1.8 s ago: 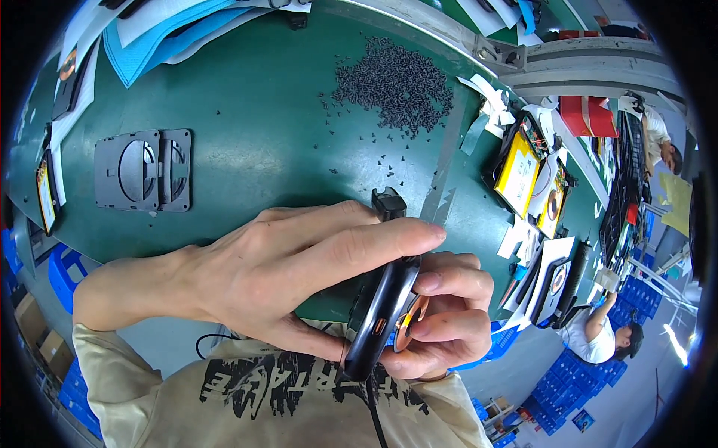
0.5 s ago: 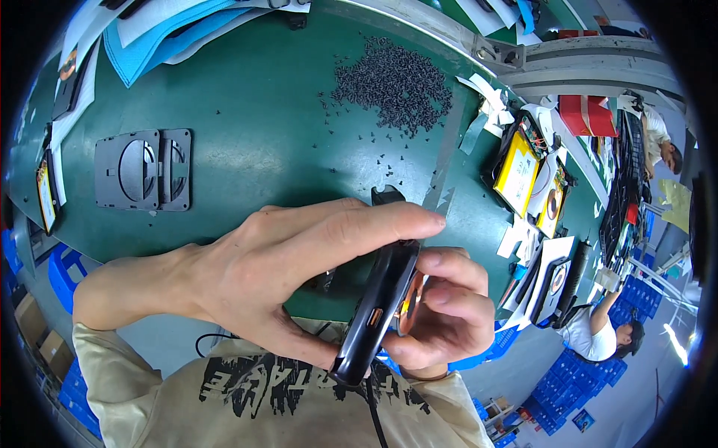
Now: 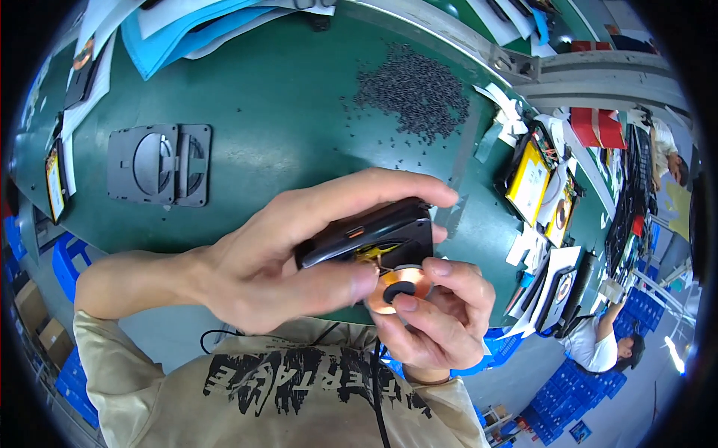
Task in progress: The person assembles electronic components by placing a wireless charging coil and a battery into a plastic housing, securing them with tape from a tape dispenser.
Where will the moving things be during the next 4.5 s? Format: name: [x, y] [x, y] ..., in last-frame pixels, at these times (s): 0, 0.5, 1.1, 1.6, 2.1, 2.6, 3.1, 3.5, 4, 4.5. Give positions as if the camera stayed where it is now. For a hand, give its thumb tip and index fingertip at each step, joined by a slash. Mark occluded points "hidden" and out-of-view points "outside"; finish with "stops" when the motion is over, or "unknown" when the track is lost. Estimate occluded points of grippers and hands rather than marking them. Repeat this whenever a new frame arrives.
black handheld device with copper coil: [370, 241] [370, 237] [381, 250] [383, 250] [385, 249] [390, 244] [385, 250] [380, 244] [381, 244] [385, 248]
left hand: [373, 283]/[429, 181] [360, 250]/[431, 199] [367, 283]/[438, 206] [346, 269]/[436, 195] [351, 279]/[438, 202] [376, 267]/[440, 200] [351, 276]/[438, 196] [345, 276]/[435, 183] [344, 276]/[437, 191] [356, 275]/[440, 198]
right hand: [366, 305]/[391, 300] [368, 321]/[389, 302] [365, 312]/[381, 307] [359, 291]/[371, 288] [363, 299]/[375, 294] [367, 292]/[377, 294] [369, 294]/[370, 289] [374, 285]/[365, 283] [363, 288]/[367, 283] [365, 291]/[384, 280]

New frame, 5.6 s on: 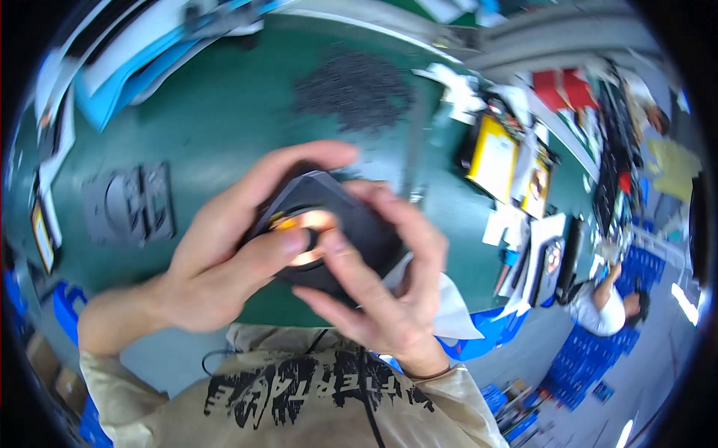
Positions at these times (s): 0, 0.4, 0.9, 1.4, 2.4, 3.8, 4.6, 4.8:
black handheld device with copper coil: [325, 235] [233, 235] [470, 276] [496, 276] [377, 272] [44, 134] stops
black handheld device with yellow battery and coil: hidden hidden hidden hidden hidden hidden [229, 143] [384, 257]
white protective sheet: [447, 305] [447, 305] [447, 305] [394, 301] [364, 252] [51, 162] stops
white protective sheet: hidden hidden hidden hidden hidden hidden [378, 66] [443, 202]
left hand: [310, 240]/[331, 152] [286, 261]/[293, 151] [343, 320]/[374, 274] [339, 322]/[374, 301] [344, 318]/[378, 240] unknown
right hand: [312, 287]/[327, 239] [321, 289]/[326, 260] [407, 351]/[539, 268] [529, 369]/[517, 229] [356, 302]/[412, 263] [448, 261]/[455, 250] [375, 359]/[422, 244] [381, 314]/[413, 233]

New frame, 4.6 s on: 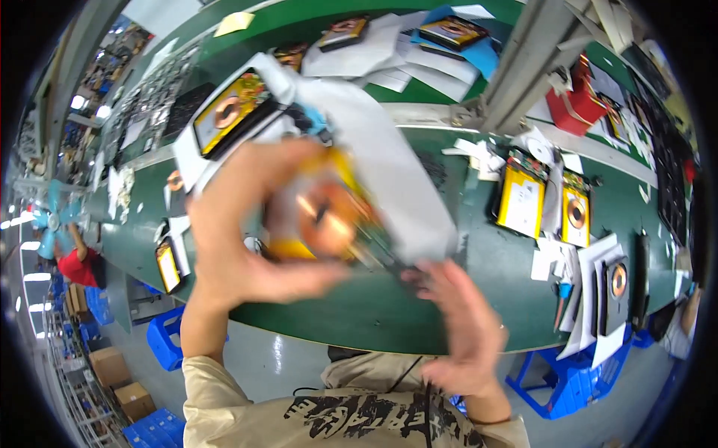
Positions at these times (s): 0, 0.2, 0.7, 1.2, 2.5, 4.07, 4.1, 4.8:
black handheld device with yellow battery and coil: [323, 213] [424, 282] [444, 335] [455, 326] [440, 318] [442, 321] [442, 321] [430, 318]
white protective sheet: [387, 168] [471, 243] [427, 296] [421, 281] stops
left hand: [332, 243]/[316, 151] [414, 318]/[429, 255] [396, 323]/[413, 297] [400, 344]/[417, 340] [397, 321]/[399, 308] [385, 346]/[398, 318] [386, 345]/[398, 319] [412, 337]/[414, 317]
right hand: [417, 359]/[451, 272] [423, 323]/[446, 266] [450, 317]/[457, 283] [440, 338]/[458, 304] [439, 338]/[451, 320] [442, 335]/[455, 318] [445, 332]/[457, 317] [443, 336]/[451, 322]

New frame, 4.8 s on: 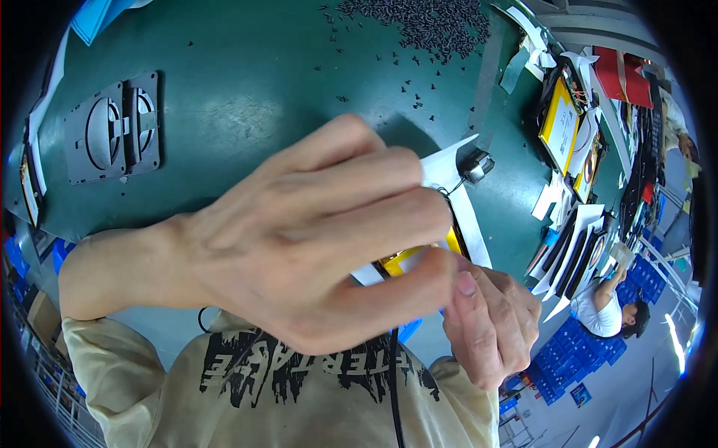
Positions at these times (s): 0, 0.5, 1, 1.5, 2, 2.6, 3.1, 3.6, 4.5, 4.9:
black handheld device with yellow battery and coil: [421, 252] [415, 262] [416, 259] [408, 259] [433, 287] [380, 257] [388, 255] [386, 263] [392, 253] [389, 253]
black plastic back plate: [95, 134] [95, 134] [95, 134] [95, 134] [95, 134] [95, 134] [62, 146] [284, 291] [358, 318] [370, 297]
left hand: [390, 281]/[408, 257] [350, 223]/[409, 212] [328, 234]/[385, 212] [363, 227]/[413, 199] [408, 282]/[480, 236] [101, 191]/[92, 73] unknown
right hand: [438, 283]/[459, 269] [381, 293]/[436, 245] [382, 298]/[423, 252] [379, 294]/[399, 249] [379, 283]/[441, 254] [392, 259]/[412, 261] [395, 268]/[394, 266] [384, 262]/[400, 244] [385, 262]/[405, 258] [394, 261]/[411, 257]

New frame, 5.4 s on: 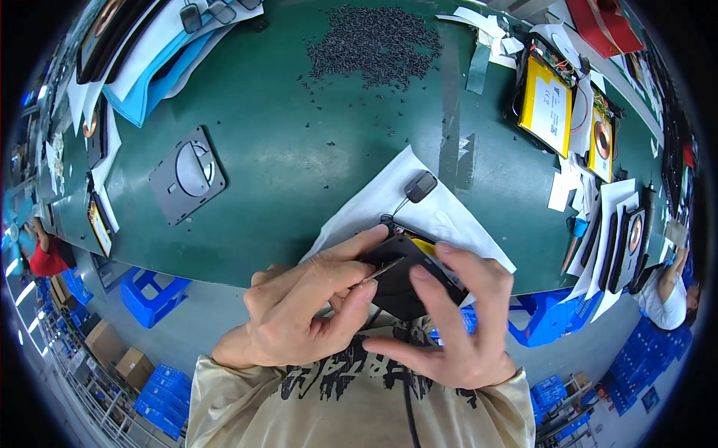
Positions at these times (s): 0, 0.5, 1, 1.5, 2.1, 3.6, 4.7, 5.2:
black handheld device with yellow battery and coil: [415, 267] [415, 273] [418, 271] [425, 270] [427, 272] [461, 249] [463, 238] [463, 240]
black plastic back plate: [409, 280] [423, 279] [418, 277] [428, 274] [428, 277] [473, 265] [473, 255] [475, 256]
white protective sheet: [404, 213] [404, 213] [404, 213] [404, 213] [404, 213] [453, 212] [443, 206] [447, 203]
left hand: [363, 277]/[356, 275] [353, 273]/[341, 273] [358, 294]/[350, 279] [372, 302]/[352, 285] [387, 295]/[391, 277] [417, 288]/[430, 223] [422, 283]/[440, 218] [439, 276]/[445, 203]
right hand: [395, 326]/[422, 272] [431, 314]/[438, 266] [433, 318]/[428, 263] [423, 316]/[454, 260] [419, 309]/[441, 256] [423, 278]/[517, 227] [492, 291]/[494, 270] [472, 304]/[490, 280]

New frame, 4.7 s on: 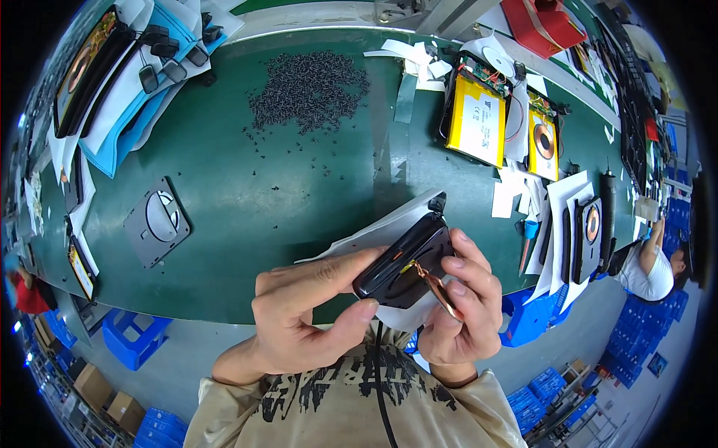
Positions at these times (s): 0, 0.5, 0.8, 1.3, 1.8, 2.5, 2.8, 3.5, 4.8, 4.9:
black handheld device with yellow battery and coil: [404, 260] [403, 262] [427, 285] [440, 313] [465, 300] [465, 301] [465, 307] [472, 283] [484, 273] [484, 273]
black plastic back plate: [415, 274] [417, 275] [428, 295] [439, 322] [464, 310] hidden hidden [472, 292] [484, 285] [484, 285]
white protective sheet: [381, 233] [384, 230] [398, 254] [372, 277] [384, 272] [390, 254] [387, 264] [405, 252] stops
left hand: [370, 304]/[377, 244] [384, 297]/[381, 231] [393, 309]/[409, 256] [410, 325]/[425, 287] [413, 307]/[427, 266] [406, 301]/[431, 261] [405, 303]/[429, 263] [406, 294]/[432, 248] [412, 292]/[444, 236] [415, 292]/[446, 235]
right hand: [440, 305]/[439, 285] [422, 318]/[436, 294] [462, 361]/[512, 272] [434, 324]/[458, 290] [507, 327]/[510, 288] [453, 309]/[490, 286] [439, 318]/[480, 293] [504, 304]/[517, 265] [532, 293]/[532, 255] [530, 292]/[530, 255]

